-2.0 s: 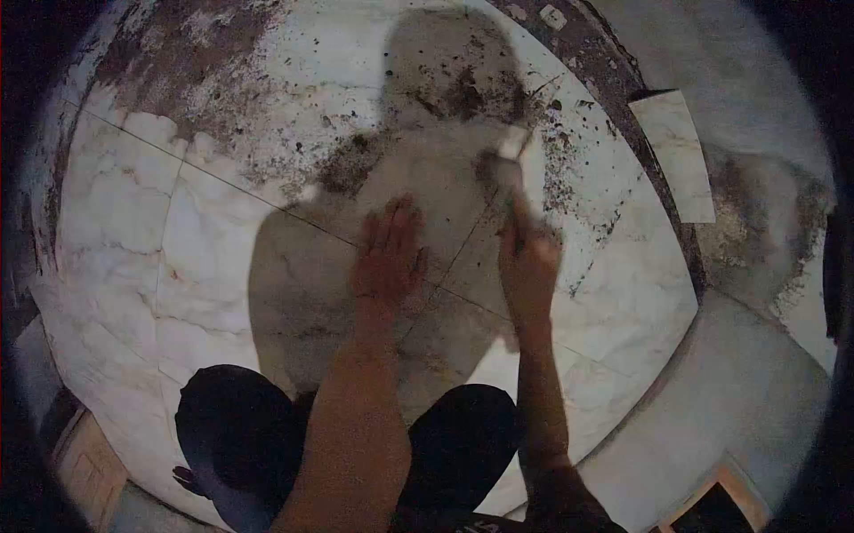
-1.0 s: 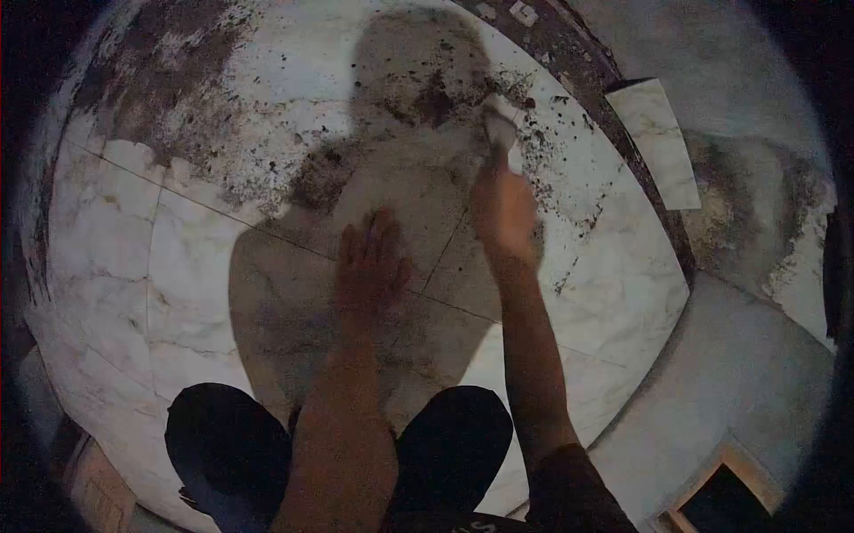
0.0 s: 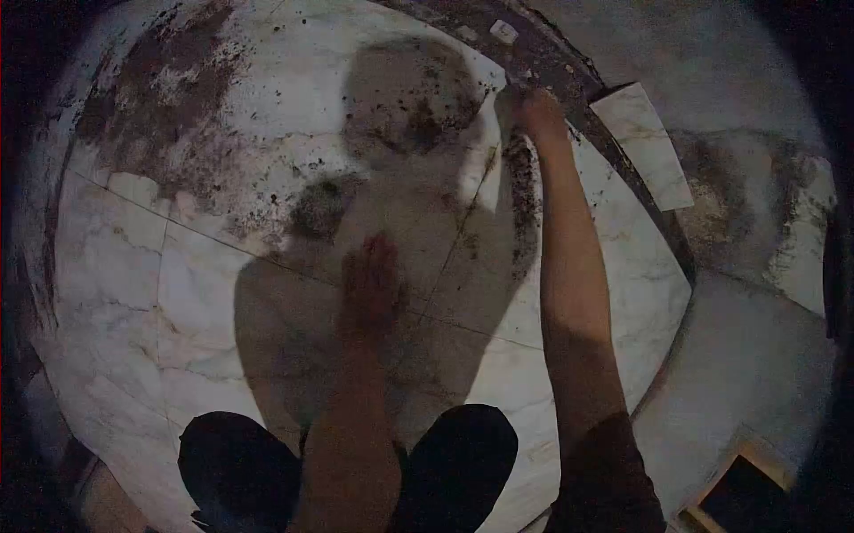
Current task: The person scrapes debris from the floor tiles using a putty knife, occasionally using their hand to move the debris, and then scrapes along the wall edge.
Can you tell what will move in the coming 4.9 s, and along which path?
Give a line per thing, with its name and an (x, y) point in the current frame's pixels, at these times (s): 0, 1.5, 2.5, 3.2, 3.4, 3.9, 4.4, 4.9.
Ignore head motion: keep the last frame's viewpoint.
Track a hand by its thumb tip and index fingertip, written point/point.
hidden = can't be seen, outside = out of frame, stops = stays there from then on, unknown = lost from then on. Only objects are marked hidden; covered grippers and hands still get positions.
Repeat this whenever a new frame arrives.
metal putty knife: (524, 88) (548, 112) (541, 195) (559, 122) (556, 127) (562, 121) (507, 352) (580, 146)
right hand: (514, 109)/(521, 108) (541, 131)/(550, 135) (529, 228)/(539, 206) (553, 125)/(569, 131) (550, 131)/(565, 135) (554, 135)/(560, 139) (500, 375)/(515, 354) (578, 163)/(584, 170)

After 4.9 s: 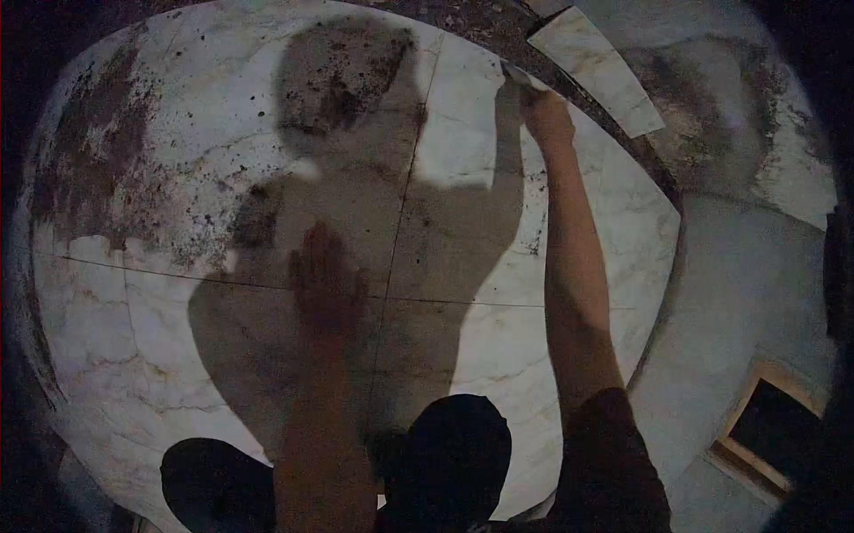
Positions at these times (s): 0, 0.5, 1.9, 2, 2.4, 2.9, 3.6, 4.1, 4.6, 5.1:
metal putty knife: (522, 81) (523, 87) (535, 152) (538, 144) (520, 354) (586, 105) (590, 122) (570, 214) (506, 393) (514, 248)
right hand: (523, 100)/(533, 106) (523, 98)/(531, 99) (524, 170)/(531, 157) (534, 160)/(540, 149) (517, 387)/(522, 373) (571, 109)/(579, 106) (590, 132)/(600, 136) (569, 236)/(575, 224) (503, 427)/(507, 415) (494, 299)/(502, 281)

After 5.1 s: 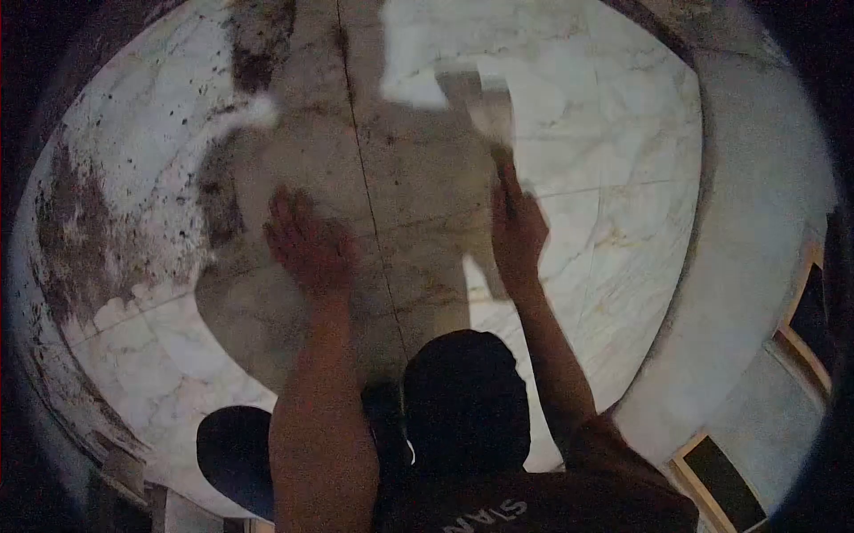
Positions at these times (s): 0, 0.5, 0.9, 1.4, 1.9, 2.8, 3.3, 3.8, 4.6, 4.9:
metal putty knife: (499, 136) (481, 62) (458, 289) (438, 251) (368, 154) (387, 126) (382, 122) (382, 114) (370, 71) (371, 70)
right hand: (494, 201)/(498, 178) (493, 95)/(502, 78) (481, 320)/(482, 302) (455, 273)/(437, 254) (385, 196)/(390, 177) (390, 168)/(402, 151) (390, 163)/(401, 144) (389, 155)/(404, 146) (376, 112)/(395, 111) (377, 111)/(394, 99)

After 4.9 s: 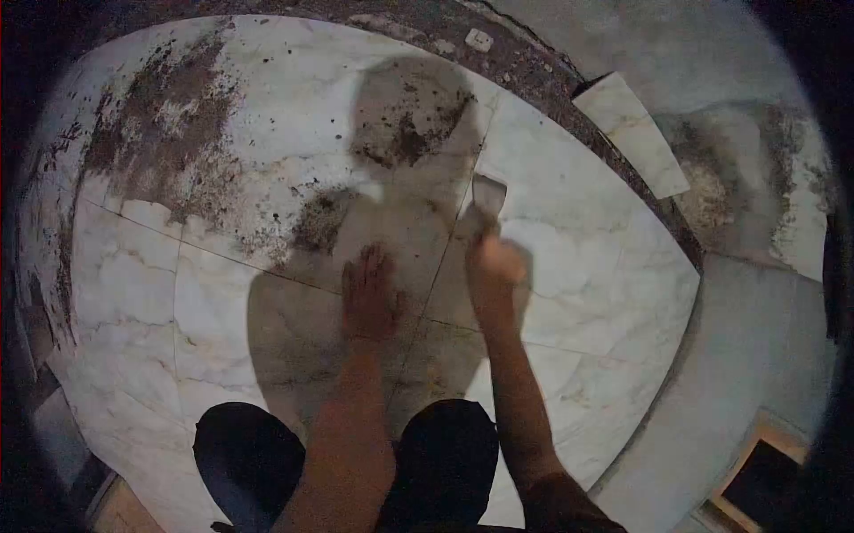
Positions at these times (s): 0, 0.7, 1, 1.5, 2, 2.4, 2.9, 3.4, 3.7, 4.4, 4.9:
metal putty knife: (488, 205) (493, 185) (504, 153) (515, 115) (518, 98) (507, 108) (518, 133) (553, 126) (542, 190) (560, 181) (543, 153)
right hand: (479, 235)/(490, 232) (489, 205)/(493, 203) (499, 170)/(505, 172) (502, 135)/(516, 138) (514, 109)/(527, 104) (502, 117)/(520, 119) (519, 149)/(526, 149) (549, 137)/(555, 148) (539, 213)/(546, 207) (564, 212)/(570, 216) (536, 167)/(540, 168)

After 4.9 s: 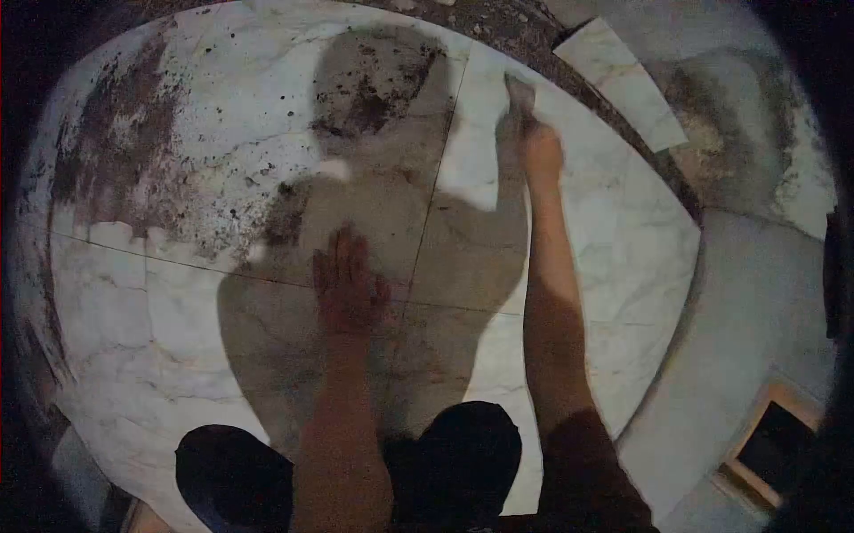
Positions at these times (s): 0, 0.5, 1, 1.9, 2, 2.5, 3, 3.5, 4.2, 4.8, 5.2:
metal putty knife: (524, 104) (503, 57) (501, 55) (476, 46) (469, 49) (466, 43) (457, 45) (427, 34) (410, 32) (435, 33) (422, 34)
right hand: (518, 120)/(524, 121) (502, 61)/(512, 70) (489, 58)/(509, 56) (482, 49)/(491, 52) (472, 44)/(478, 45) (467, 50)/(479, 39) (442, 63)/(455, 60) (422, 43)/(433, 38) (414, 41)/(435, 30) (423, 45)/(434, 45) (411, 48)/(415, 42)

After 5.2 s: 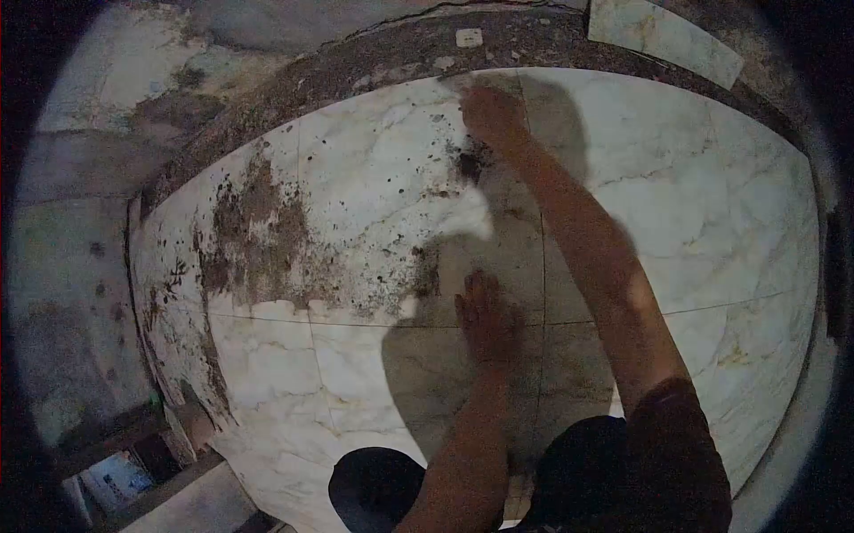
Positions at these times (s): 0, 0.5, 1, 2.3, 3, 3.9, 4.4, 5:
metal putty knife: (467, 87) (532, 118) (524, 98) (592, 294) (583, 230) (543, 86) (534, 76) (536, 78)
right hand: (466, 103)/(467, 96) (533, 141)/(538, 126) (531, 114)/(533, 102) (606, 333)/(605, 305) (590, 272)/(597, 251) (552, 100)/(555, 93) (540, 87)/(549, 79) (537, 86)/(552, 84)

